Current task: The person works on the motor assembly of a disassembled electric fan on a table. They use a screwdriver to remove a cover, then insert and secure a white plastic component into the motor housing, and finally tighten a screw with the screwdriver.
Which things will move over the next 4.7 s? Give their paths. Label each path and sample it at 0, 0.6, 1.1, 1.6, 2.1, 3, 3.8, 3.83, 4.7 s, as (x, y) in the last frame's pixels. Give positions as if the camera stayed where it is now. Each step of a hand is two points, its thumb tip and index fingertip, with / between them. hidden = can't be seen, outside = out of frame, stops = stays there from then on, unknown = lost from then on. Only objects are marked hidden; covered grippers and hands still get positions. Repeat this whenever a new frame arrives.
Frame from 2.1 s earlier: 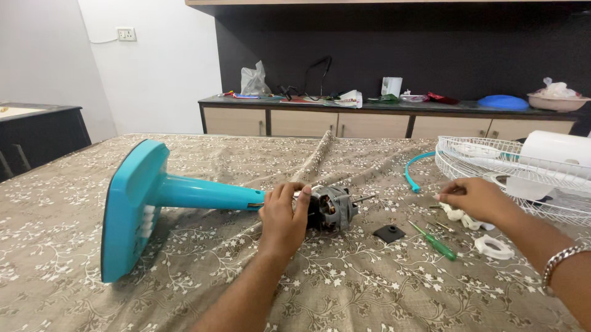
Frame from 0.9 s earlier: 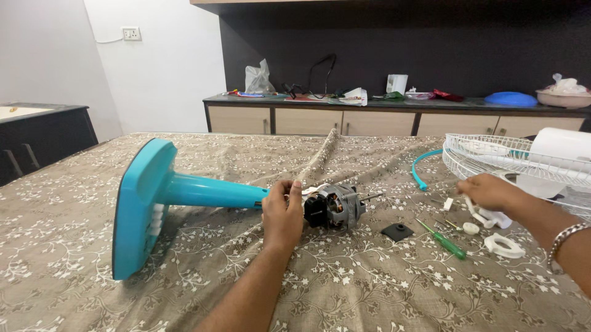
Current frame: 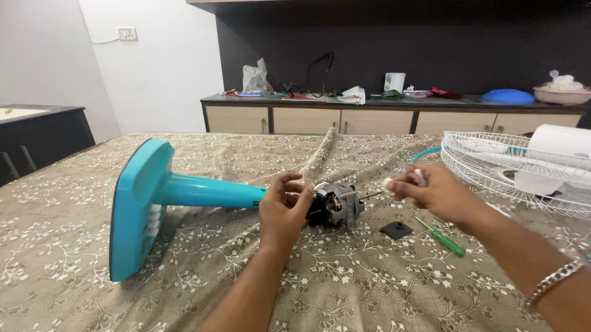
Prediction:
white plastic gear: (388, 184) (317, 193) (306, 184) (315, 192) (326, 201) (327, 197) (330, 204) (330, 203) (320, 190)
white plastic shaft pin: (420, 177) (357, 188) (343, 197) (346, 189) (343, 198) (338, 200) (339, 206) (339, 205) (322, 190)
left hand: (312, 188)/(303, 178) (327, 204)/(325, 181) (301, 188)/(307, 174) (319, 198)/(318, 180) (331, 214)/(330, 192) (326, 204)/(327, 188) (330, 212)/(331, 197) (330, 212)/(330, 196) (316, 193)/(321, 183)
right hand: (390, 185)/(398, 196) (339, 190)/(344, 204) (351, 205)/(342, 187) (367, 193)/(357, 190) (358, 196)/(350, 197) (351, 205)/(340, 199) (356, 208)/(349, 209) (355, 208)/(348, 207) (360, 195)/(348, 180)

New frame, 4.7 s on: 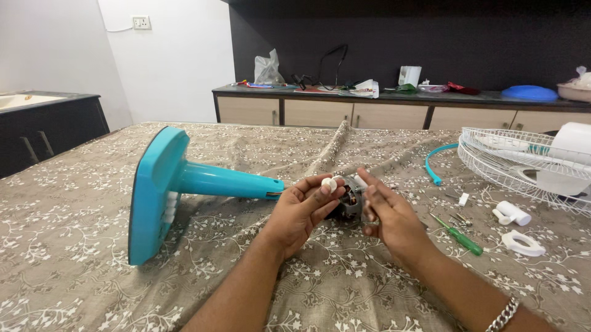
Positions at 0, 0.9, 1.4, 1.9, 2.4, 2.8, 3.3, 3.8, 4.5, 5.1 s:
white plastic gear: (329, 185) (339, 196) (347, 200) (343, 193) (343, 191) (331, 185) (330, 189) (337, 197) (337, 201) (320, 178)
white plastic shaft pin: (332, 184) (336, 197) (351, 200) (339, 188) (335, 186) (340, 199) (369, 189) (362, 191) (361, 198) (361, 180)
left hand: (326, 187)/(331, 178) (340, 207)/(340, 188) (349, 211)/(351, 193) (341, 195)/(342, 189) (337, 191)/(343, 183) (329, 187)/(333, 178) (334, 197)/(331, 180) (346, 208)/(339, 189) (353, 214)/(342, 192) (311, 173)/(315, 176)
right hand: (371, 190)/(359, 175) (358, 204)/(349, 191) (352, 207)/(344, 218) (349, 210)/(350, 213) (353, 206)/(351, 203) (346, 213)/(343, 202) (365, 196)/(357, 193) (364, 197)/(355, 192) (361, 200)/(354, 200) (366, 193)/(364, 189)

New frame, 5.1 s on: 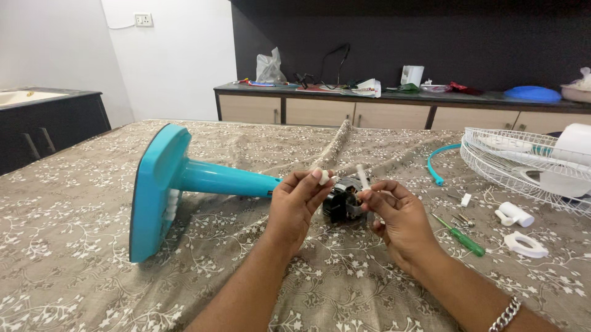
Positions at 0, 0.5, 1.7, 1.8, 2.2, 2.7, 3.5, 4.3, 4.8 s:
white plastic gear: (323, 177) (326, 180) (351, 195) (351, 194) (349, 191) (351, 196) (349, 199) (341, 204) (341, 206)
white plastic shaft pin: (364, 180) (343, 189) (343, 197) (344, 196) (347, 190) (359, 192) (353, 199) (347, 210) (347, 211)
left hand: (313, 172)/(318, 175) (318, 176)/(319, 178) (346, 203)/(339, 171) (345, 202)/(336, 170) (344, 200)/(334, 166) (346, 204)/(349, 187) (332, 201)/(324, 190) (319, 187)/(329, 194) (318, 189)/(325, 194)
right hand: (369, 193)/(367, 188) (364, 199)/(358, 193) (371, 189)/(362, 210) (377, 185)/(363, 206) (374, 188)/(352, 189) (366, 200)/(357, 191) (359, 208)/(357, 199) (351, 217)/(354, 215) (351, 218)/(353, 215)

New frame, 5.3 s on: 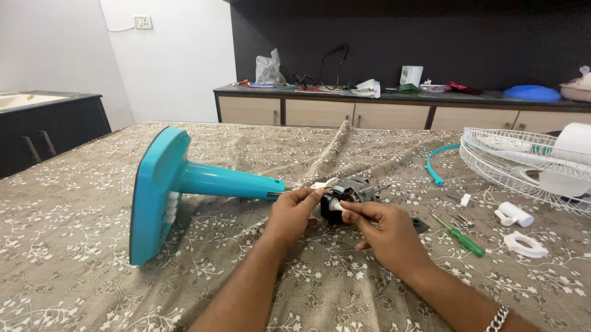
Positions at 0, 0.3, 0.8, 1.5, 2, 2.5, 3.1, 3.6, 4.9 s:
black plastic gearbox cover: (419, 225) (419, 225) (419, 225) (411, 224) (383, 205) (340, 207) (332, 205) (327, 206) (332, 204)
left hand: (319, 192)/(324, 195) (324, 212)/(325, 194) (343, 213)/(328, 189) (345, 226)/(330, 187) (348, 217)/(332, 174) (337, 210)/(332, 192) (326, 212)/(324, 195) (324, 215)/(323, 189) (332, 224)/(335, 189)
right hand: (349, 216)/(341, 206) (347, 212)/(348, 212) (347, 202)/(345, 202) (412, 232)/(423, 215) (385, 191)/(379, 195) (346, 194)/(337, 189) (345, 195)/(340, 190) (341, 222)/(340, 196) (361, 195)/(382, 185)

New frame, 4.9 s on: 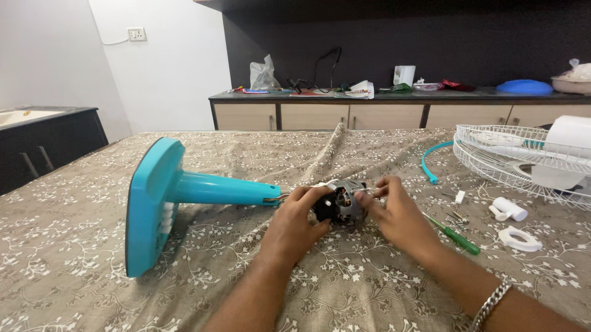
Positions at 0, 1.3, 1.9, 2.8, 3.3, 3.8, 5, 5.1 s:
small metal screw: hidden (421, 188) (347, 207) (326, 207) (337, 199) (336, 202) (329, 200) (331, 201)
right hand: (356, 197)/(377, 186) (426, 191)/(428, 196) (350, 216)/(355, 215) (331, 211)/(334, 208) (347, 206)/(344, 198) (345, 204)/(342, 199) (335, 202)/(339, 198) (334, 204)/(338, 195)

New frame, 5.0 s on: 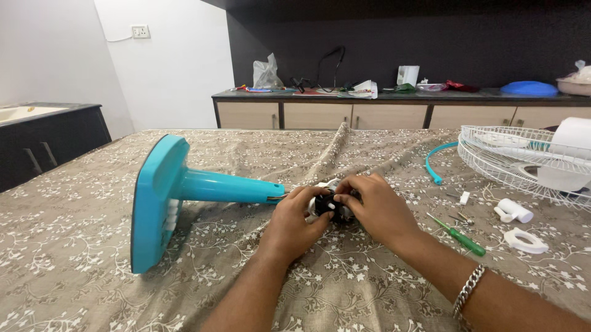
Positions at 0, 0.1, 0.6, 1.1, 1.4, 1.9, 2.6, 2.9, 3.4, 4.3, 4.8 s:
green-handled screwdriver: (462, 238) (462, 238) (462, 238) (457, 237) (452, 214) (383, 192) (343, 188) (338, 186) (331, 190) (350, 192) (352, 195)
right hand: (340, 200)/(344, 196) (338, 202)/(343, 193) (351, 199)/(363, 200) (455, 252)/(473, 248) (452, 216)/(458, 217) (391, 185)/(386, 190) (340, 211)/(334, 196) (341, 207)/(334, 192) (346, 213)/(336, 198) (340, 204)/(344, 197) (341, 205)/(342, 198)

